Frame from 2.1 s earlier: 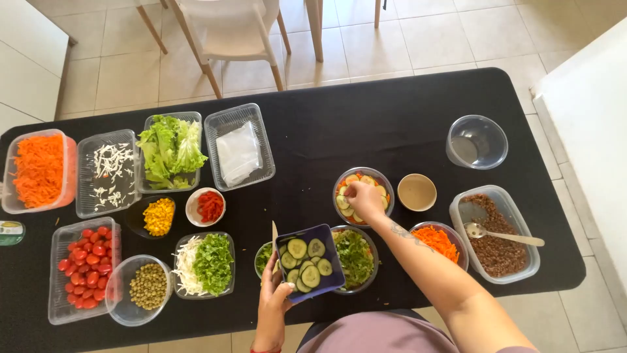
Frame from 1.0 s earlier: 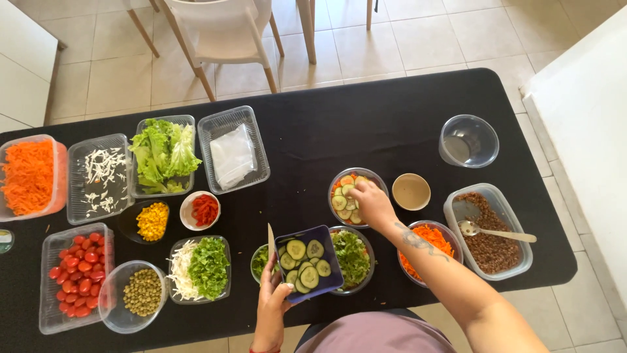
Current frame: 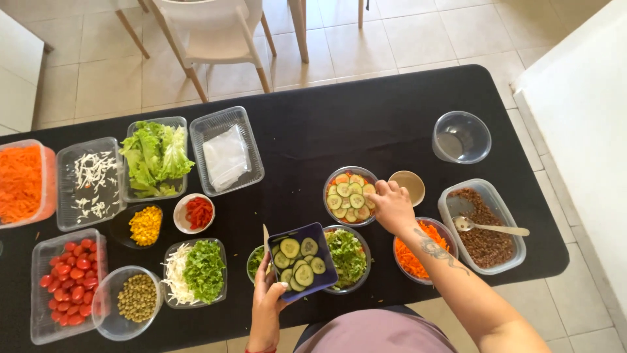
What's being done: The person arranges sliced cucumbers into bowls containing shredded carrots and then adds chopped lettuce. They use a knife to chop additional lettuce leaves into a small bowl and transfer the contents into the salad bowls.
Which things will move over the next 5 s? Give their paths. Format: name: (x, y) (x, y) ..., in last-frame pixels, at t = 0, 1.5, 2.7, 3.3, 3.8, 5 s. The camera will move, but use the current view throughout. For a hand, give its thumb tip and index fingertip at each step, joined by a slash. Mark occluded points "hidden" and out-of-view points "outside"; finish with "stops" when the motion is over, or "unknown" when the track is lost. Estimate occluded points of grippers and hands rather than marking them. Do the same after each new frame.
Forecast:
purple square container: (302, 262) (428, 300) (442, 312) (420, 336) (419, 333) (427, 316)
knife with cream handle: (267, 254) (276, 270) stops
cucumber slice: hidden hidden hidden (440, 275) (424, 265) hidden
left hand: (283, 279)/(270, 251) (422, 323)/(392, 283) (440, 342)/(402, 303) outside/(381, 338) outside/(382, 337) (426, 350)/(387, 314)
right hand: (378, 207)/(366, 195) (424, 288)/(420, 276) (443, 319)/(445, 317) (434, 268)/(431, 266) (425, 260)/(417, 254) (439, 299)/(442, 303)

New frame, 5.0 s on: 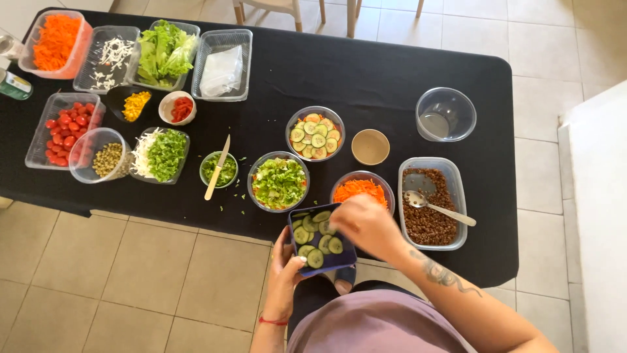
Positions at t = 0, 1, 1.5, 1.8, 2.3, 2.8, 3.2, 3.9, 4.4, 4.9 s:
purple square container: (321, 238) (323, 231) (302, 240) (302, 239) (318, 237) (309, 242) (305, 238) (324, 237) (314, 241) (310, 239)
left hand: (301, 258)/(290, 228) (306, 250)/(296, 218) (283, 259)/(273, 233) (281, 258)/(270, 231) (302, 255)/(290, 222) (291, 260)/(279, 233) (285, 257)/(274, 230) (308, 255)/(293, 222) (296, 258)/(283, 232) (291, 257)/(279, 230)
right hand: (333, 221)/(335, 226) (326, 236)/(324, 237) (354, 197)/(350, 196) (348, 185)/(345, 183) (306, 237)/(312, 240) (365, 192)/(364, 189) (350, 194)/(355, 192) (332, 227)/(335, 233) (377, 186)/(374, 185) (377, 193)/(373, 193)

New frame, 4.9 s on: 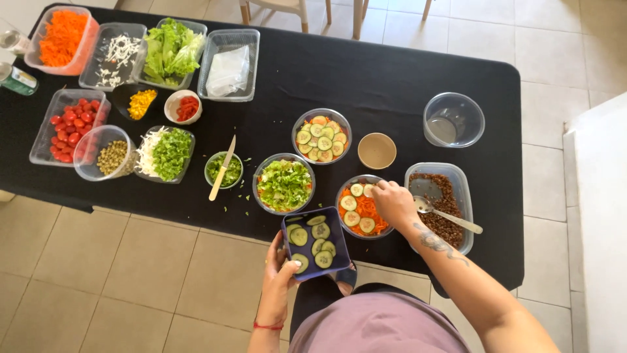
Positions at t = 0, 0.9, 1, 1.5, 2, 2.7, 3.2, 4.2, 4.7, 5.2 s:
purple square container: (315, 243) (326, 245) (325, 245) (325, 238) (331, 237) (325, 241) (331, 240) (321, 241) (333, 241) (314, 244)
cucumber slice: hidden hidden hidden hidden hidden (314, 259) (314, 259) (314, 259) (345, 232) (364, 214)
left hand: (296, 261)/(284, 233) (307, 260)/(296, 230) (307, 261)/(294, 231) (308, 255)/(293, 225) (315, 255)/(301, 222) (307, 259)/(293, 228) (316, 258)/(303, 225) (302, 260)/(288, 229) (319, 260)/(303, 226) (296, 263)/(282, 232)
right hand: (382, 196)/(378, 196) (375, 187)/(373, 189) (391, 193)/(383, 194) (365, 186)/(368, 186) (336, 236)/(338, 234) (377, 194)/(380, 188) (342, 254)/(340, 256) (363, 205)/(362, 205) (324, 257)/(324, 253) (366, 212)/(367, 209)

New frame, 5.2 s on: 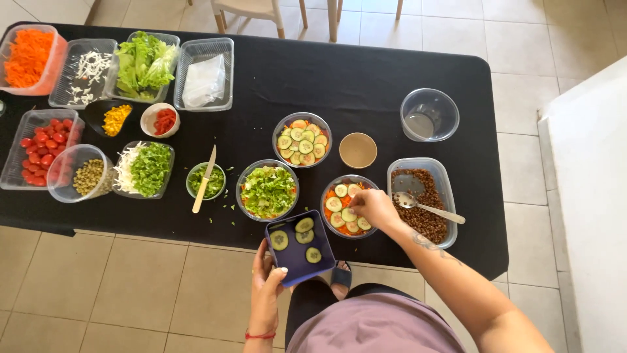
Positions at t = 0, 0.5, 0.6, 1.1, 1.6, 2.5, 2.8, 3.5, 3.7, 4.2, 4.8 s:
purple square container: (300, 248) (304, 248) (305, 247) (318, 249) (312, 251) (299, 247) (303, 245) (312, 244) (319, 243) (335, 249) (314, 248)
cucumber slice: hidden hidden hidden hidden (314, 223) (343, 199) stops
left hand: (282, 269)/(267, 239) (286, 269)/(270, 238) (288, 267)/(272, 236) (302, 268)/(289, 238) (294, 269)/(281, 240) (280, 269)/(267, 241) (284, 264)/(272, 235) (293, 263)/(280, 233) (299, 263)/(285, 232) (316, 265)/(301, 230) (297, 268)/(282, 236)
right hand: (351, 211)/(352, 208) (345, 195)/(348, 194) (336, 202)/(342, 204) (307, 248)/(311, 240) (322, 219)/(318, 212) (366, 179)/(366, 172) unknown

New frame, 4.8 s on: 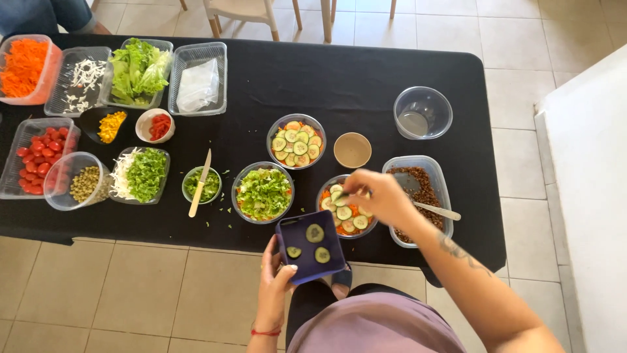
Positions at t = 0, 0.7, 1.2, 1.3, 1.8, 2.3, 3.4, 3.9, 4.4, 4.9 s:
purple square container: (310, 247) (300, 248) (313, 254) (313, 256) (298, 251) (303, 248) (292, 248) (310, 248) (318, 253) (304, 235)
left hand: (293, 267)/(278, 236) (282, 268)/(267, 239) (297, 272)/(283, 239) (296, 273)/(284, 241) (280, 270)/(266, 243) (284, 268)/(269, 239) (274, 271)/(259, 242) (290, 266)/(276, 238) (296, 269)/(288, 242) (278, 250)/(273, 226)
right hand: (346, 203)/(346, 194) (356, 188)/(350, 183) (323, 249)/(309, 237) (324, 254)/(308, 239) (359, 196)/(355, 197) (346, 193)/(353, 194) (343, 221)/(337, 221) (305, 230)/(302, 227) (301, 226)/(304, 232) (319, 214)/(323, 209)

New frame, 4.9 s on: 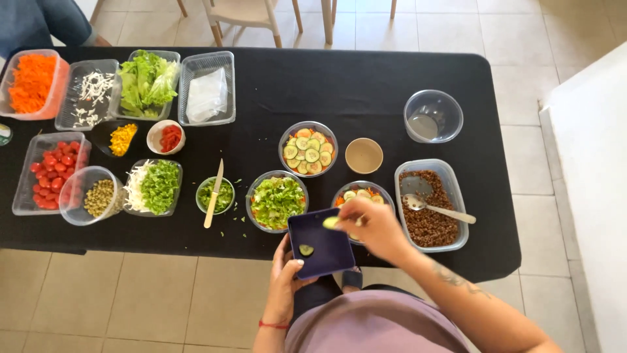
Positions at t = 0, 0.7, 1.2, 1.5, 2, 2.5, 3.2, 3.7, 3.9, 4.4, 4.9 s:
purple square container: (321, 243) (232, 144) (248, 150) (244, 144) stops
cucumber slice: (332, 223) (353, 175) (371, 194) (324, 177) (256, 160) (252, 162) (271, 148) (259, 153) hidden hidden hidden
left hand: (299, 261)/(290, 235) (208, 148)/(211, 144) (229, 154)/(225, 142) (231, 146)/(233, 138) (254, 166)/(257, 161) (253, 156)/(262, 156) (281, 150)/(282, 149) (269, 154)/(271, 154) (279, 154)/(281, 152) (298, 158)/(302, 158) (298, 142)/(298, 136)
right hand: (337, 224)/(341, 219) (355, 175)/(367, 173) (375, 194)/(386, 195) (326, 180)/(336, 174) (297, 173)/(301, 170) (323, 146)/(322, 141) (321, 140)/(324, 138) (318, 152)/(317, 150) (315, 163)/(316, 154) (320, 165)/(322, 161) (326, 151)/(328, 147)

